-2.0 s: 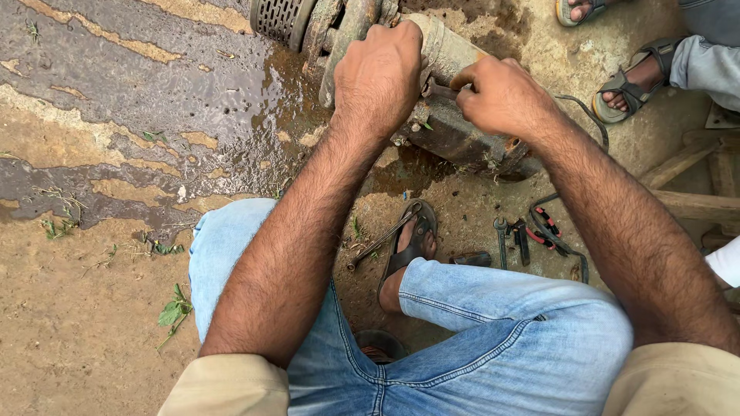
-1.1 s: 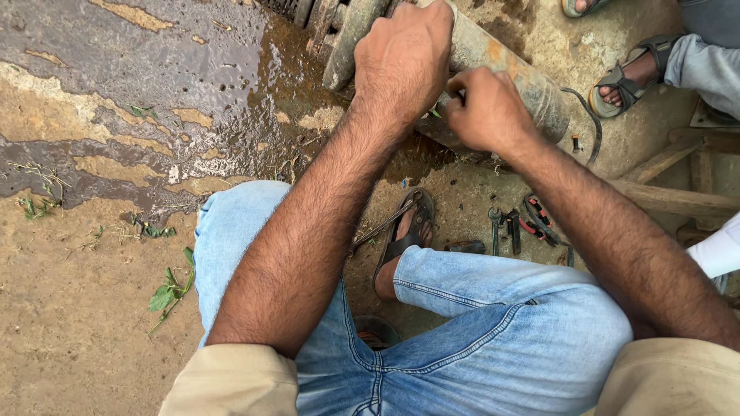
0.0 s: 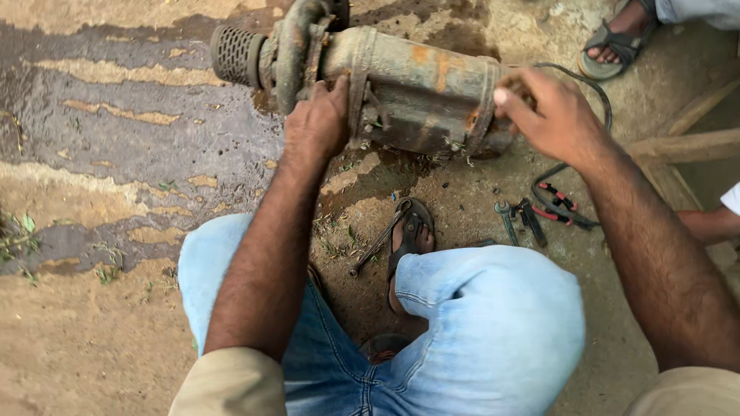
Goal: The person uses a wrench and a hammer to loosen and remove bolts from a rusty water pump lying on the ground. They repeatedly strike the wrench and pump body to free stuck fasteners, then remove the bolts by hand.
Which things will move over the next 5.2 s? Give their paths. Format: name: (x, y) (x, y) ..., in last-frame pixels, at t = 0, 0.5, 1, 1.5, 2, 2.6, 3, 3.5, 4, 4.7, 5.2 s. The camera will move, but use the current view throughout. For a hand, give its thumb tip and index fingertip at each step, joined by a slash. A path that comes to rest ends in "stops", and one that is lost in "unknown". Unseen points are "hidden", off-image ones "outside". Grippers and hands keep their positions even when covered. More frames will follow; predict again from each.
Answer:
short-handled sledge hammer: (483, 244) (483, 244) (481, 265) (489, 242) (377, 131) (464, 106) (448, 56) (447, 46) (394, 105) (436, 192) hidden
dark open-ended wrench: hidden (334, 114) (335, 113) (340, 114) (339, 115) (336, 116) (349, 119) (354, 126) (348, 149) (341, 140) hidden
left hand: (336, 98)/(339, 77) (353, 107)/(351, 104) (351, 107)/(353, 103) (363, 103)/(367, 90) (358, 113)/(356, 85) (355, 104)/(360, 94) (358, 103)/(360, 91) (364, 112)/(365, 97) (359, 122)/(361, 106) (349, 129)/(351, 114) (355, 121)/(342, 123)
right hand: (501, 96)/(503, 96) (494, 287)/(507, 284) (475, 292)/(493, 275) (470, 260)/(476, 261) (404, 163)/(410, 143) (452, 145)/(464, 126) (441, 105)/(447, 88) (459, 99)/(459, 79) (433, 149)/(428, 131) (447, 223)/(450, 203) outside

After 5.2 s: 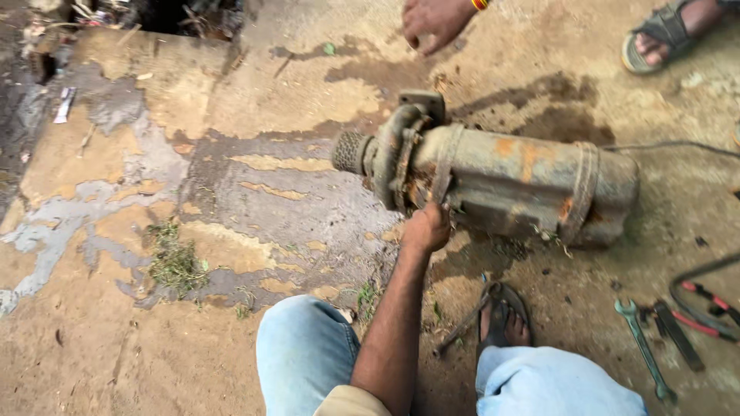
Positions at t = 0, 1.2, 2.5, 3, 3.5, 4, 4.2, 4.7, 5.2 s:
dark open-ended wrench: hidden (501, 190) (435, 171) (435, 178) (434, 185) (440, 218) (452, 243) (470, 281) (645, 300)
offset ring spanner: (462, 324) (462, 324) (462, 324) (462, 324) (462, 324) (462, 324) (462, 324) (462, 324) (484, 302)
left hand: (449, 208)/(438, 208) (488, 215)/(480, 212) (426, 161)/(419, 146) (430, 178)/(422, 166) (423, 204)/(418, 197) (433, 239)/(436, 229) (448, 253)/(446, 256) (485, 283)/(478, 291) (486, 289)/(474, 284)
right hand: (416, 101)/(407, 79) (387, 93)/(390, 67) outside outside outside outside outside (581, 353)/(592, 350) outside/(727, 325)

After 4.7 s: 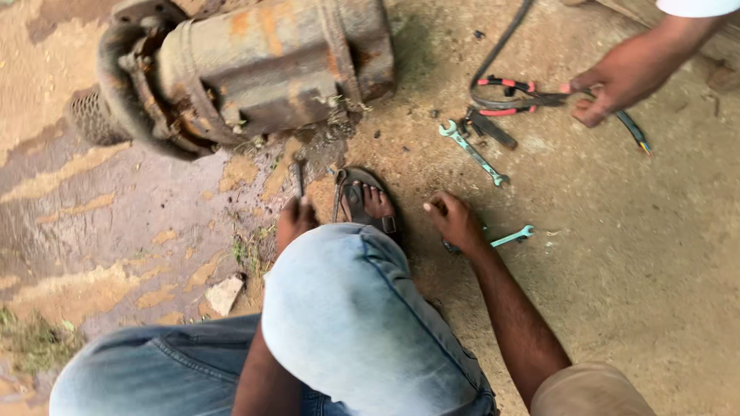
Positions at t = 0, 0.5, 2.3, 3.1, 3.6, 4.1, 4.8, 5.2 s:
dark open-ended wrench: (299, 185) (442, 117) (434, 113) (377, 95) (378, 113) (434, 179) (476, 168) (498, 162)
offset ring spanner: (338, 196) (332, 196) (213, 129) (265, 120) (325, 132) (415, 167) (422, 178) (422, 178)
left hand: (310, 179)/(315, 190) (327, 183)/(320, 184) (217, 144)/(235, 138) (227, 134)/(250, 130) (273, 138)/(290, 142) (378, 162)/(389, 158) (311, 149)/(307, 146) (325, 139)/(327, 140)
right hand: (414, 191)/(425, 183) (497, 82)/(497, 104) (432, 107)/(429, 112) (377, 112)/(375, 124) (375, 132)/(375, 137) (419, 195)/(419, 197) (487, 180)/(503, 161) (491, 175)/(503, 169)

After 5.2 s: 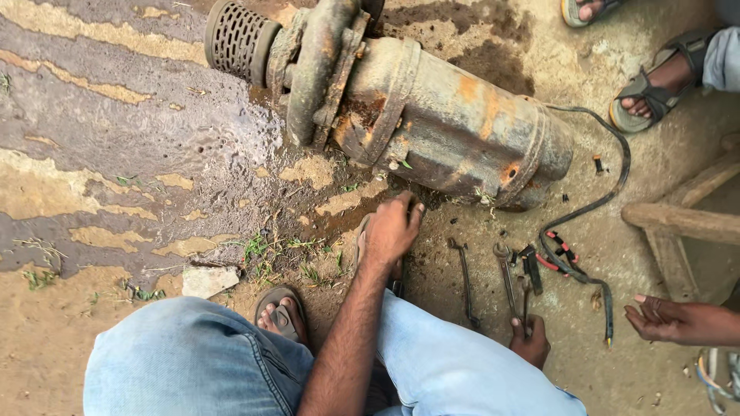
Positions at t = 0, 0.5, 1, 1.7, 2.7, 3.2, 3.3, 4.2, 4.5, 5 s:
dark open-ended wrench: (526, 306) (574, 272) (547, 194) (530, 208) (487, 115) (453, 139) (466, 149) (454, 154) (449, 153) (436, 168)
shiny greenish open-ended wrench: (508, 281) (513, 270) (381, 156) (377, 151) (363, 141) (362, 143) (364, 143) (369, 142) stops
left hand: (420, 207)/(415, 204) (501, 252)/(486, 255) (360, 179)/(355, 150) (361, 192)/(360, 144) (365, 162)/(360, 135) (364, 162)/(360, 135) (365, 162)/(361, 135) (370, 159)/(365, 132) stops
right hand: (515, 313)/(526, 313) (550, 275)/(554, 265) (522, 203)/(522, 191) (506, 220)/(503, 209) (474, 123)/(465, 121) (466, 137)/(457, 126) (475, 147)/(455, 141) (442, 144)/(431, 158) (439, 145)/(427, 158) (422, 151)/(416, 166)

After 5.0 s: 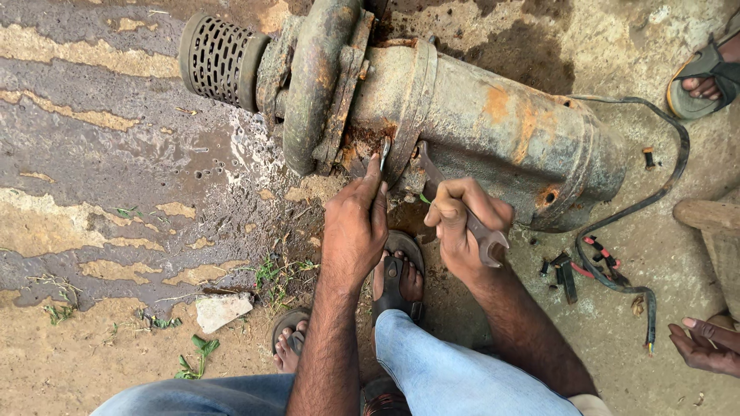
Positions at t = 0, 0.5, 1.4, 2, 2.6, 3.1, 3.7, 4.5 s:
dark open-ended wrench: (460, 206) (453, 204) (498, 204) (379, 217) (446, 252) (511, 194) (463, 204) (474, 189)
shiny greenish open-ended wrench: (383, 158) (381, 157) (380, 161) (364, 182) (363, 170) stops
left hand: (384, 187)/(376, 153) (381, 184)/(376, 154) (376, 192)/(371, 162) (344, 239)/(344, 193) (342, 227)/(343, 184) (336, 227)/(347, 178) stops
right hand: (444, 190)/(436, 199) (441, 190)/(432, 193) (504, 196)/(475, 199) (374, 248)/(375, 239) (435, 264)/(429, 240) (512, 191)/(498, 185) (436, 209)/(438, 205) (462, 206)/(449, 195)

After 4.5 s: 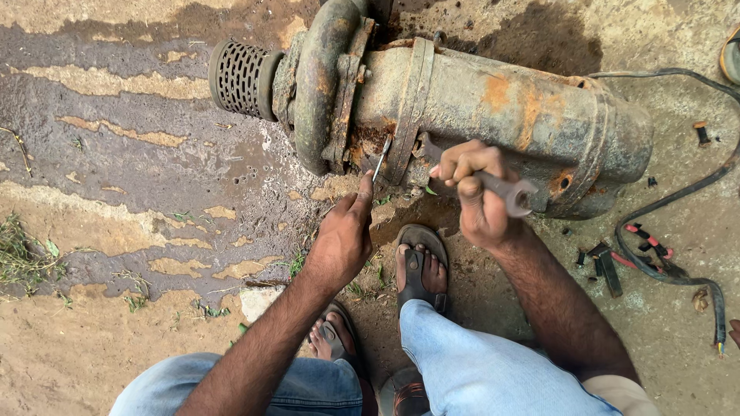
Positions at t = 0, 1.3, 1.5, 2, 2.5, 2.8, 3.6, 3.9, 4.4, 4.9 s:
dark open-ended wrench: (476, 176) (463, 218) (481, 192) (417, 209) (471, 191) (465, 193) (483, 175) (424, 196) (407, 224) (483, 174)
right hand: (463, 192)/(454, 183) (454, 222)/(453, 224) (491, 196)/(476, 194) (391, 246)/(409, 242) (476, 190)/(466, 190) (462, 205)/(456, 199) (506, 172)/(490, 185) (417, 222)/(422, 222) (388, 269)/(410, 261) (508, 168)/(486, 180)

